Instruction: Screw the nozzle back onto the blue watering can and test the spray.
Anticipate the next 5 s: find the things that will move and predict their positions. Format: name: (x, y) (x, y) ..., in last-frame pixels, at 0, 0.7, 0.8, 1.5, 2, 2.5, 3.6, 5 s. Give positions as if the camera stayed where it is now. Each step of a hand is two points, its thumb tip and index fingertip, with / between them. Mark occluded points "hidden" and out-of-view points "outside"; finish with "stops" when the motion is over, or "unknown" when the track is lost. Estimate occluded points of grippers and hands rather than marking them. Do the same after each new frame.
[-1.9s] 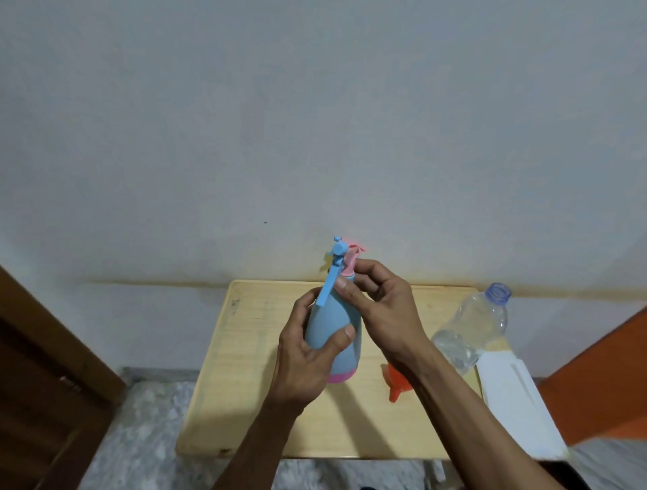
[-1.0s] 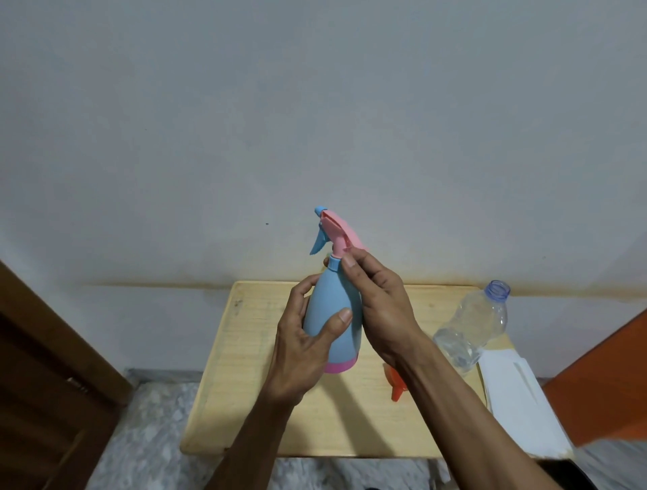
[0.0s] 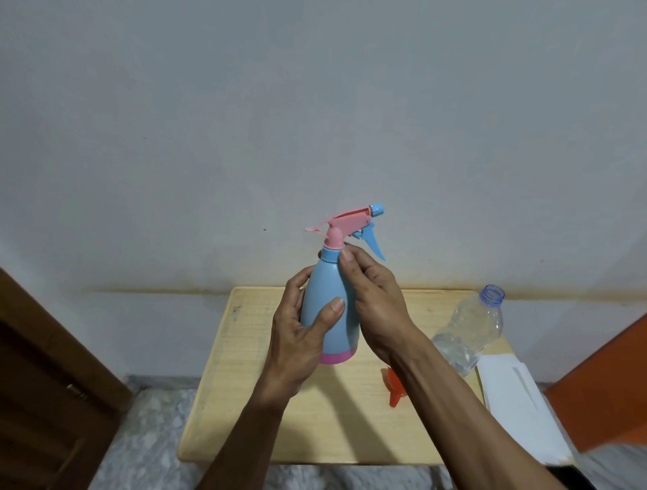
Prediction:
blue spray bottle with pink base: (331, 308) (332, 306) (331, 305) (320, 307) (313, 309) (319, 351) outside outside
pink and blue spray nozzle: (347, 223) (330, 223) (330, 223) (322, 224) (322, 230) (335, 264) (386, 421) (361, 463)
left hand: (343, 301)/(320, 264) (340, 295)/(321, 262) (339, 295)/(320, 261) (331, 300)/(311, 264) (331, 310)/(303, 270) (331, 348)/(314, 303) (290, 483)/(265, 453) (264, 480)/(256, 429)
right hand: (339, 250)/(323, 251) (341, 244)/(324, 250) (341, 243)/(322, 254) (321, 248)/(317, 249) (320, 251)/(317, 251) (308, 274)/(313, 262) (372, 412)/(367, 438) (346, 465)/(349, 484)

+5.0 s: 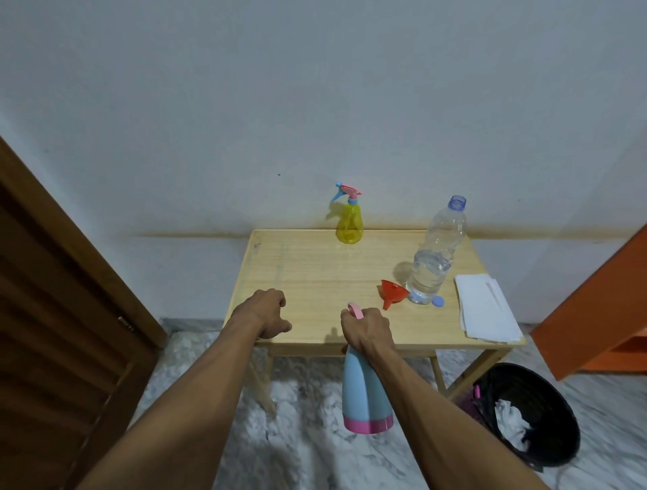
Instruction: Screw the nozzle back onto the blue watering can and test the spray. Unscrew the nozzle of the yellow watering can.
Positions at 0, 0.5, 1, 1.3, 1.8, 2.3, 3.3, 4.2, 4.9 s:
blue spray bottle with pink base: (365, 391) (347, 395) (362, 389) (364, 386) (375, 352) (344, 277) (302, 220) (305, 224) (308, 225)
pink and blue spray nozzle: (356, 311) (332, 314) (350, 308) (353, 306) (369, 281) (350, 217) (302, 190) stops
left hand: (289, 324)/(281, 300) (274, 330)/(265, 307) (281, 328)/(273, 305) (284, 325)/(275, 301) (299, 316)/(288, 296) (358, 292)/(341, 261) (311, 215)/(301, 210) (313, 223)/(303, 215) (322, 237)/(313, 235)
right hand: (346, 310)/(348, 327) (322, 315)/(327, 330) (339, 310)/(346, 323) (341, 308)/(344, 322) (357, 280)/(359, 298) (337, 208)/(339, 231) (303, 198)/(305, 196) (305, 202)/(305, 197) (346, 207)/(354, 201)

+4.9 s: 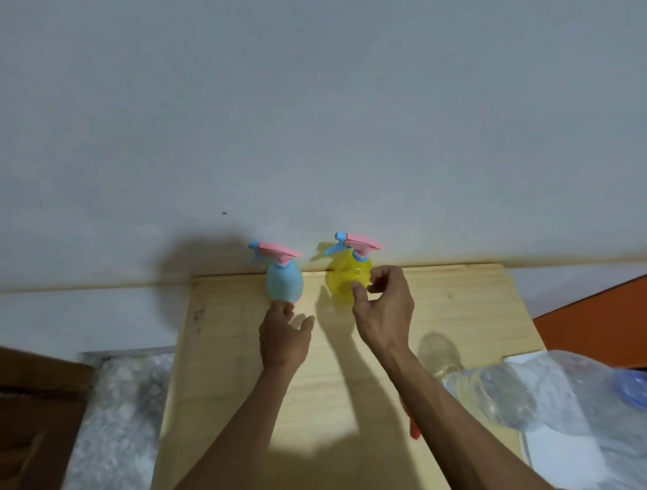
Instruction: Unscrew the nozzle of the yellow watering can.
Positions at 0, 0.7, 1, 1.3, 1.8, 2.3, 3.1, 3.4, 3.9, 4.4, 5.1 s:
yellow translucent spray bottle: (351, 279) (345, 286) (352, 318) (349, 400) outside outside outside outside outside outside (307, 435)
pink and blue spray nozzle: (359, 243) (356, 247) (374, 252) (376, 328) outside outside hidden hidden hidden hidden (397, 430)
left hand: (311, 320)/(295, 313) (355, 297)/(338, 275) (377, 328)/(341, 293) (382, 427)/(336, 369) outside outside outside outside outside outside (332, 462)/(299, 420)
right hand: (357, 285)/(371, 276) (356, 262)/(360, 254) (364, 279)/(370, 269) (357, 350)/(366, 330) outside outside outside outside outside outside (373, 394)/(376, 396)

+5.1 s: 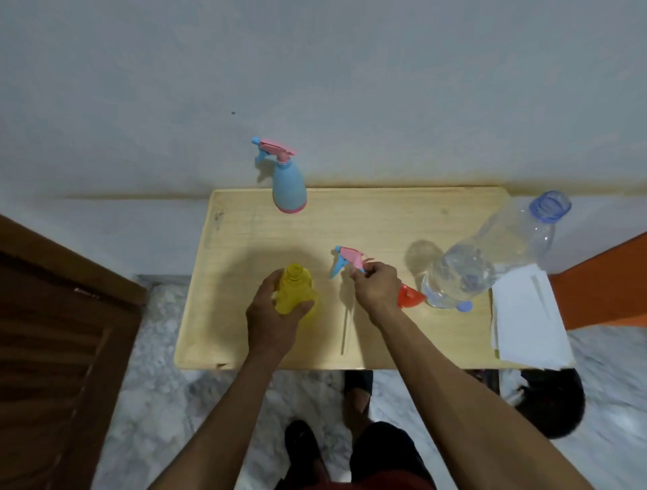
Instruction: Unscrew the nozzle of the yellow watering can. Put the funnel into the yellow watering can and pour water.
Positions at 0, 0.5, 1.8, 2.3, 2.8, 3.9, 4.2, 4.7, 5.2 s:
yellow translucent spray bottle: (295, 293) (304, 297) (302, 299) (301, 301) (299, 304) (299, 308) (305, 309) stops
pink and blue spray nozzle: (352, 258) (346, 257) (337, 269) stops
red-orange plastic funnel: (409, 296) (409, 296) (387, 291) (326, 248) (295, 268) (292, 277) stops
left hand: (311, 305)/(286, 272) (318, 306)/(293, 274) (315, 310)/(292, 279) (312, 306)/(287, 280) (309, 306)/(286, 281) (310, 311)/(286, 283) (299, 329)/(249, 277) (321, 289)/(268, 237) (320, 287)/(263, 246)
right hand: (354, 269)/(357, 274) (354, 265)/(353, 270) (380, 283)/(388, 290) (328, 270)/(341, 258) (301, 293)/(308, 277) (302, 297)/(311, 275) (337, 279)/(348, 261) (466, 267)/(549, 269) (458, 241)/(540, 214)

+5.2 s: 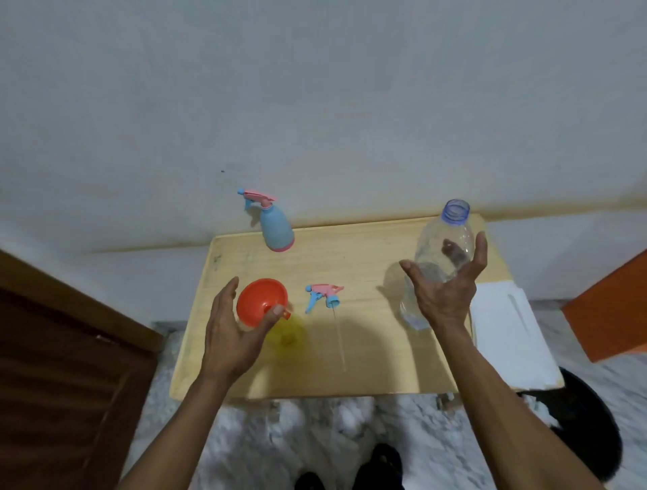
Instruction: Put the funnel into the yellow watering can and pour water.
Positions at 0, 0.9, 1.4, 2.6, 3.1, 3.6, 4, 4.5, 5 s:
clear plastic water bottle: (439, 265) (372, 265) (359, 279) (369, 290) (372, 290) (373, 290) (372, 290) (373, 289) (364, 298)
left hand: (278, 308)/(235, 276) (285, 315)/(243, 279) (282, 319)/(247, 278) stops
right hand: (402, 261)/(474, 231) (341, 279)/(346, 199) (318, 298)/(303, 226) (341, 315)/(303, 259) (344, 315)/(305, 259) (345, 315)/(305, 261) (345, 315)/(303, 260) (345, 314)/(305, 259) (325, 321)/(301, 254)

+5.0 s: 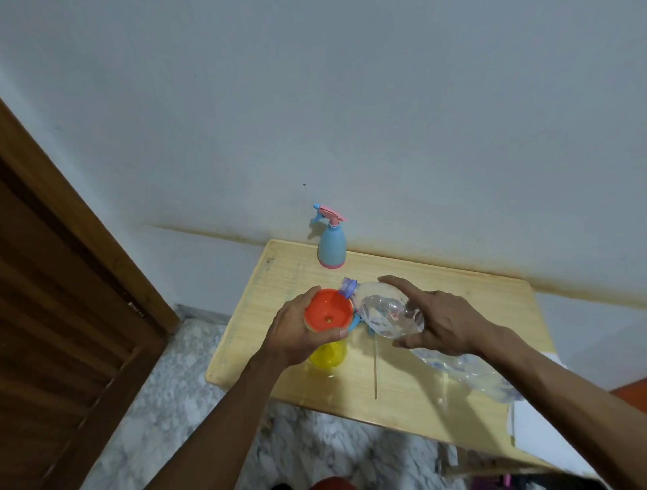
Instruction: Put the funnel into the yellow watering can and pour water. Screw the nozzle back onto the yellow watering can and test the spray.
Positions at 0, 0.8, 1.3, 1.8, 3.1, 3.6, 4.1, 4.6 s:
red-orange plastic funnel: (329, 311) (328, 312) (333, 308) (337, 305) (427, 330) (421, 355) stops
clear plastic water bottle: (430, 331) (475, 322) (485, 323) (485, 323) (497, 327) (500, 327) (500, 325) (495, 328)
left hand: (349, 330)/(322, 288) (347, 334)/(317, 286) (358, 325)/(322, 281) (352, 324)/(330, 285) (450, 350)/(409, 327) (442, 371)/(409, 342) (437, 377)/(406, 343) (417, 375)/(384, 348)
right hand: (392, 343)/(384, 276) (450, 313)/(517, 291) (458, 315)/(528, 294) (464, 316)/(535, 294) (488, 331)/(542, 297) (489, 337)/(538, 297) (495, 334)/(534, 295) (492, 345)/(548, 330)

